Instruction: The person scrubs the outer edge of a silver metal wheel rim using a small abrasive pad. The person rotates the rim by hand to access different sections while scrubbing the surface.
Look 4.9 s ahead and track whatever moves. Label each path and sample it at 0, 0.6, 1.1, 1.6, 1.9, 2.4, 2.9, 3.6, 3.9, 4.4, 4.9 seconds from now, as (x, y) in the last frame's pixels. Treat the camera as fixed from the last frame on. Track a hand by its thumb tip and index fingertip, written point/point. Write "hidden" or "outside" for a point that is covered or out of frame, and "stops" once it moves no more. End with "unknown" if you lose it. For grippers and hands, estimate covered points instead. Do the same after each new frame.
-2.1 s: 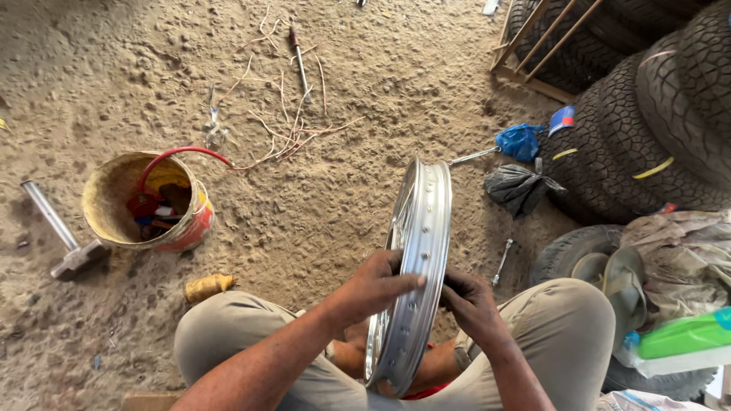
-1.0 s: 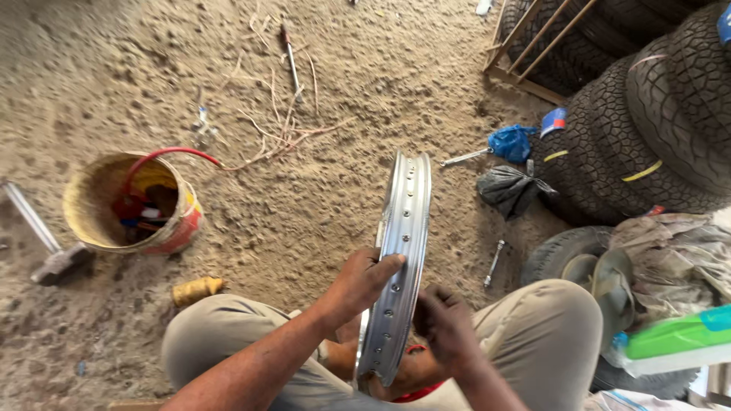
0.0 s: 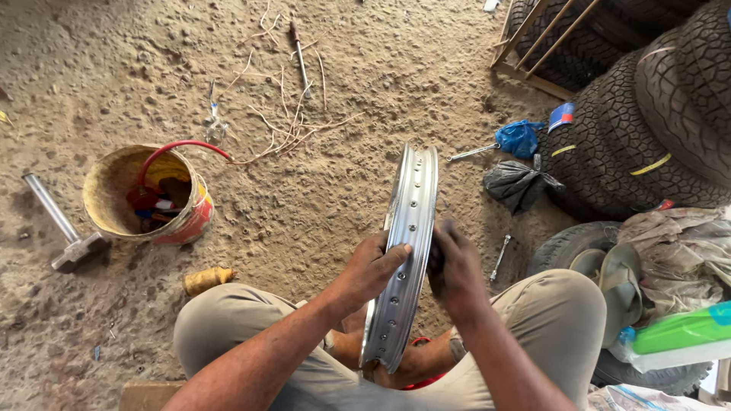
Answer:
small dark abrasive tool: (435, 257) (434, 296) (436, 281) (448, 252) (434, 276) (411, 319) (444, 291) (437, 297) (437, 289) (450, 272) (452, 238)
left hand: (408, 247)/(414, 251) (422, 224)/(422, 237) (416, 250)/(409, 269) (418, 247)/(429, 250) (398, 241)/(404, 258) (399, 241)/(406, 246) (407, 245)/(414, 257) (406, 244)/(414, 251) (416, 262)/(415, 244) (417, 274)/(419, 259) (411, 276)/(411, 260)
right hand: (434, 230)/(428, 235) (437, 272)/(422, 272) (440, 287)/(436, 286) (452, 233)/(450, 235) (437, 279)/(438, 283) (426, 302)/(426, 293) (444, 256)/(440, 267) (441, 272)/(442, 279) (434, 285)/(428, 274) (446, 274)/(437, 258) (452, 252)/(454, 231)

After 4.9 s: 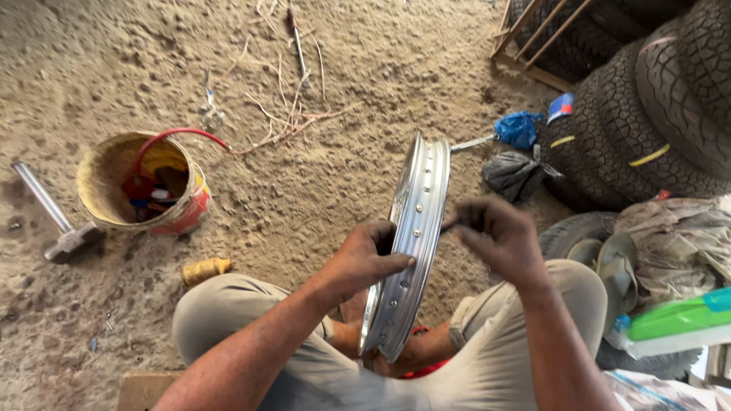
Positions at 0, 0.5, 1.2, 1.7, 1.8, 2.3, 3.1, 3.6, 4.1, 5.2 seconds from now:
small dark abrasive tool: (453, 224) (426, 291) (432, 277) (433, 278) (430, 276) (448, 264) (442, 286) (433, 289) (432, 296) (432, 236)
left hand: (413, 261)/(412, 246) (406, 258)/(409, 248) (411, 261)/(414, 246) (412, 264)/(415, 245) (407, 269)/(409, 239) (407, 290)/(408, 261) (411, 290)/(415, 271) (406, 288)/(413, 268) (404, 289)/(403, 265) (397, 242)/(401, 251)
right hand: (453, 238)/(456, 217) (416, 293)/(407, 286) (416, 282)/(410, 275) (413, 287)/(405, 272) (414, 283)/(406, 268) (433, 268)/(428, 258) (431, 299)/(425, 289) (414, 299)/(407, 284) (413, 302)/(407, 288) (423, 222)/(420, 233)

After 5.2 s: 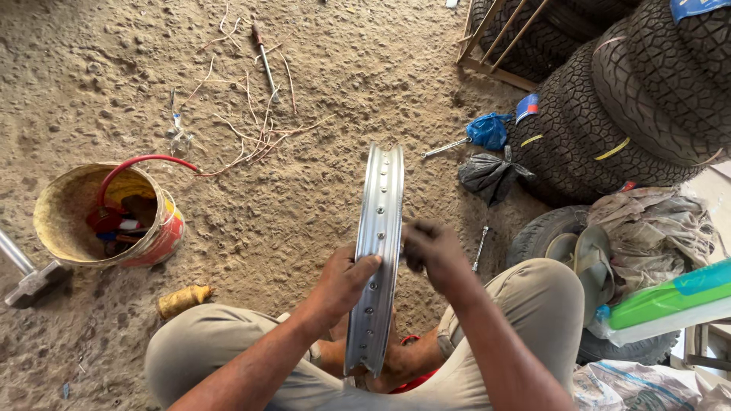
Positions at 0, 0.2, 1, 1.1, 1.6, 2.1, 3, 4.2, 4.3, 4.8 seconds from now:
silver spoked wheel rim: (377, 258) (382, 257) (378, 257) (379, 256) (386, 259) (392, 257) (388, 257) (390, 255) (387, 253) (381, 250)
small dark abrasive tool: (410, 247) (412, 247) (405, 300) (399, 325) (415, 265) (421, 286) (423, 289) (425, 236) (426, 263) (415, 302)
left hand: (375, 257)/(380, 265) (383, 260)/(389, 265) (378, 257)/(385, 261) (378, 262)/(379, 270) (386, 261)/(391, 260) (401, 280)/(385, 238) (391, 278)/(396, 275) (390, 274)/(400, 273) (385, 273)/(396, 276) (377, 263)/(387, 264)
right hand: (400, 234)/(398, 244) (410, 220)/(404, 226) (408, 274)/(406, 291) (405, 298)/(406, 314) (414, 237)/(404, 249) (417, 288)/(410, 291) (415, 282)/(409, 276) (418, 236)/(414, 221) (424, 248)/(423, 237) (420, 299)/(424, 305)

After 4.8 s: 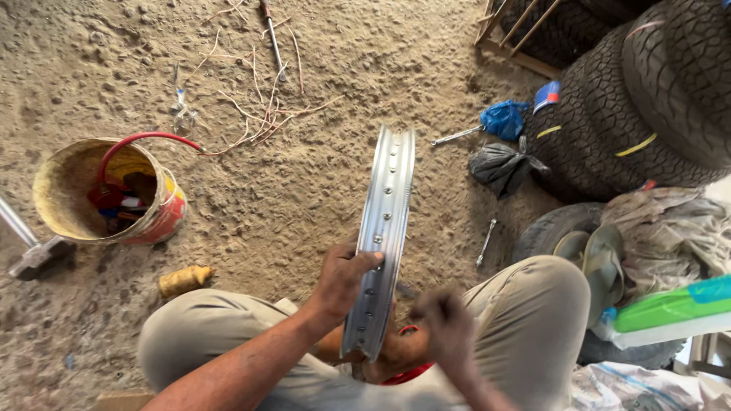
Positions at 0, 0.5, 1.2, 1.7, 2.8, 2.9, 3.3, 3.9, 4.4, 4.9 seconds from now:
silver spoked wheel rim: (380, 242) (387, 248) (390, 249) (384, 249) (386, 248) (386, 248) (386, 247) (388, 247) (386, 250) (393, 251)
small dark abrasive tool: (413, 296) (409, 291) (430, 252) (437, 220) (435, 237) (437, 224) (426, 247) (435, 235) (443, 243) (451, 250)
left hand: (376, 255)/(386, 257) (388, 247)/(393, 227) (396, 252)/(393, 239) (392, 251)/(391, 245) (390, 253)/(388, 240) (392, 254)/(390, 241) (389, 254)/(384, 241) (390, 254)/(389, 243) (400, 273)/(391, 245) (404, 280)/(406, 251)
right hand: (419, 293)/(423, 299) (410, 274)/(405, 276) (418, 252)/(415, 242) (434, 235)/(436, 208) (426, 247)/(425, 235) (434, 236)/(433, 216) (410, 262)/(407, 255) (418, 249)/(422, 235) (421, 266)/(413, 257) (433, 258)/(429, 244)

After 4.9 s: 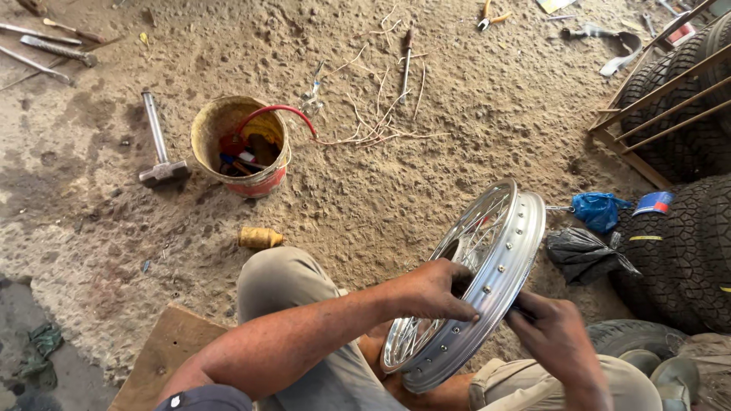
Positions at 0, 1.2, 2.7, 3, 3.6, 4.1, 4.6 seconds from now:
small dark abrasive tool: (522, 309) (504, 316) (493, 320) (492, 300) (493, 329) (495, 320) (506, 317)
left hand: (473, 317)/(478, 292) (472, 316)/(483, 293) (474, 314)/(464, 322) (468, 298)/(471, 302) (488, 300)/(487, 298) (487, 300)/(481, 292) (486, 298)/(475, 293)
right hand: (501, 311)/(500, 296) (487, 337)/(480, 318) (479, 313)/(475, 300) (493, 307)/(488, 312) (471, 324)/(466, 313) (475, 312)/(470, 313) (500, 296)/(492, 293)

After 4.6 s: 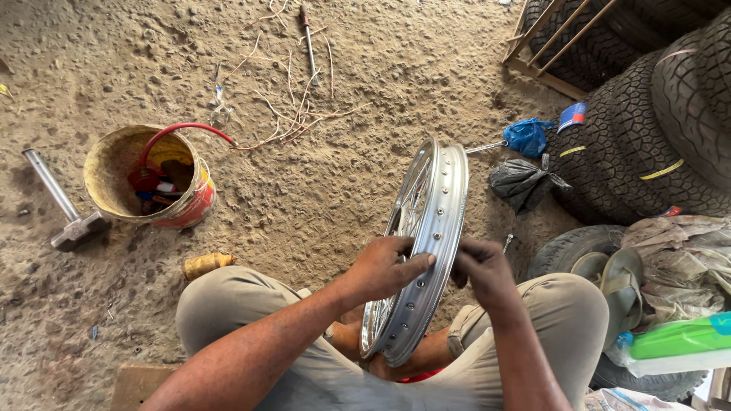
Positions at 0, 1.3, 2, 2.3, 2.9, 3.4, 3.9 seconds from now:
small dark abrasive tool: (459, 267) (440, 277) (448, 270) (433, 306) (424, 318) (450, 246) (444, 290)
left hand: (430, 258)/(424, 254) (415, 253)/(414, 260) (419, 250)/(419, 248) (414, 253)/(408, 262) (412, 253)/(413, 258) (419, 253)/(422, 253) (422, 254)/(419, 258)
right hand: (449, 249)/(442, 248) (448, 252)/(451, 267) (452, 239)/(454, 257) (434, 284)/(433, 298) (425, 291)/(419, 300) (441, 224)/(436, 229) (449, 263)/(451, 280)

